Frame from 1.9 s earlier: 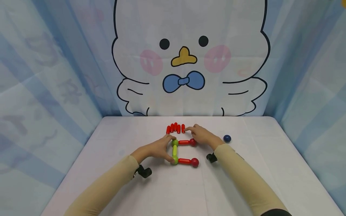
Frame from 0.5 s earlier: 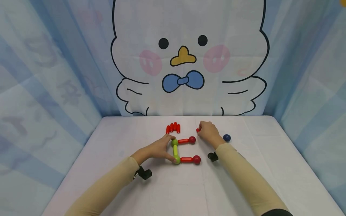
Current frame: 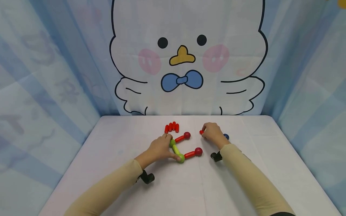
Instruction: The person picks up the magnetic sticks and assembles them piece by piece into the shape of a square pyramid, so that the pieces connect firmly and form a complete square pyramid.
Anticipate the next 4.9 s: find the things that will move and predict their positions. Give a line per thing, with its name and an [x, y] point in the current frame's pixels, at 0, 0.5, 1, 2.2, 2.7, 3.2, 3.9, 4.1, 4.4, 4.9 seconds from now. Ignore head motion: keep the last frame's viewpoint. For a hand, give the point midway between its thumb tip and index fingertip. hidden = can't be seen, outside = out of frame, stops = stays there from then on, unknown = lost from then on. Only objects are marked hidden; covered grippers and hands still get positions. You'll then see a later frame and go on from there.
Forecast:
red magnetic stick: [202, 132] [199, 132] [192, 138] [186, 140] stops
left hand: [177, 149] [174, 151] [176, 153] [178, 150] [179, 151] [179, 156] [171, 135] [167, 129] stops
right hand: [204, 133] [201, 133] [194, 139] [188, 139] [189, 137] [204, 143] [200, 147] stops

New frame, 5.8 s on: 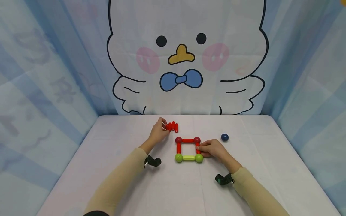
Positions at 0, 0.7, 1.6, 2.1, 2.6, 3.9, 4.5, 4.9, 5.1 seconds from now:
red magnetic stick: [169, 127] [184, 130] [198, 134] stops
left hand: [169, 127] [186, 130] [199, 132] [196, 132] [188, 130] [171, 128] [169, 129] [167, 126] [167, 124]

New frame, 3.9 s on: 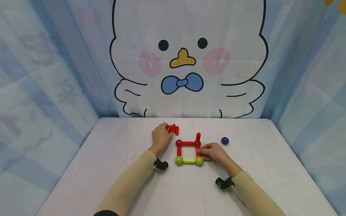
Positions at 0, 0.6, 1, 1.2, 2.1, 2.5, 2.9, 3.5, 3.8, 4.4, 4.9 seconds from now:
red magnetic stick: [170, 129] [170, 129] [167, 128] [165, 127] [171, 127] [176, 129] [177, 134] stops
left hand: [172, 130] [170, 132] [168, 128] [167, 127] [173, 126] [178, 128] [179, 130] [180, 132] [180, 132] [178, 129] [176, 128]

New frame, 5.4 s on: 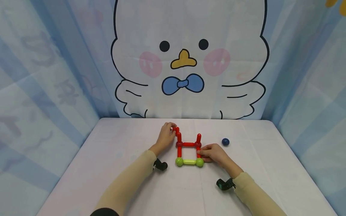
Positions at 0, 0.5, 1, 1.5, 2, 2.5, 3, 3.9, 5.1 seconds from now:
red magnetic stick: [174, 128] [175, 128] [174, 129] [172, 130] [174, 132] [172, 133] [173, 137] [180, 151] [180, 156]
left hand: [176, 129] [176, 126] [175, 128] [173, 129] [175, 132] [174, 133] [175, 137] [183, 149] [181, 160]
right hand: [200, 151] [200, 152] [200, 151] [200, 152] [200, 152] [200, 152] [200, 152] [200, 152] [203, 144]

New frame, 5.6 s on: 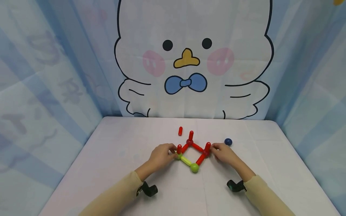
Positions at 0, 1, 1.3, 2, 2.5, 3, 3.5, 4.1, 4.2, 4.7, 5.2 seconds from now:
red magnetic stick: [208, 148] [204, 160] [204, 161] [204, 160] [203, 161] [203, 162] [203, 162] [203, 161] [203, 161] [203, 161] [199, 158]
red magnetic stick: [191, 136] [203, 141] stops
red magnetic stick: [179, 149] [182, 141] stops
red magnetic stick: [181, 131] [181, 131] [181, 131] [181, 130] [178, 134] [173, 137] [175, 145] [180, 156] stops
left hand: [179, 153] [181, 142] [181, 135] [182, 129] [180, 134] [176, 137] [178, 146] [183, 156] stops
right hand: [211, 149] [206, 153] [204, 147] [203, 147] [203, 148] [202, 148] [201, 148] [201, 148] [201, 148] [206, 158] [200, 158]

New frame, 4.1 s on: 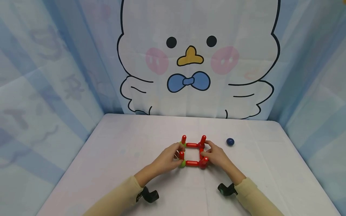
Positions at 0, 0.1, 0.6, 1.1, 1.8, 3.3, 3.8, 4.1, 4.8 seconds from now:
red magnetic stick: [205, 161] [205, 161] [205, 161] [201, 158] [199, 154] stops
red magnetic stick: [203, 140] [204, 140] [203, 140] [203, 140] [203, 140] [198, 145] stops
left hand: [185, 155] [185, 156] [182, 156] [184, 155] [189, 153] [189, 145] [187, 144] [186, 152] [186, 152]
right hand: [203, 147] [203, 147] [208, 158] [202, 158] [200, 156] [199, 145] [207, 143] [224, 141] [230, 143]

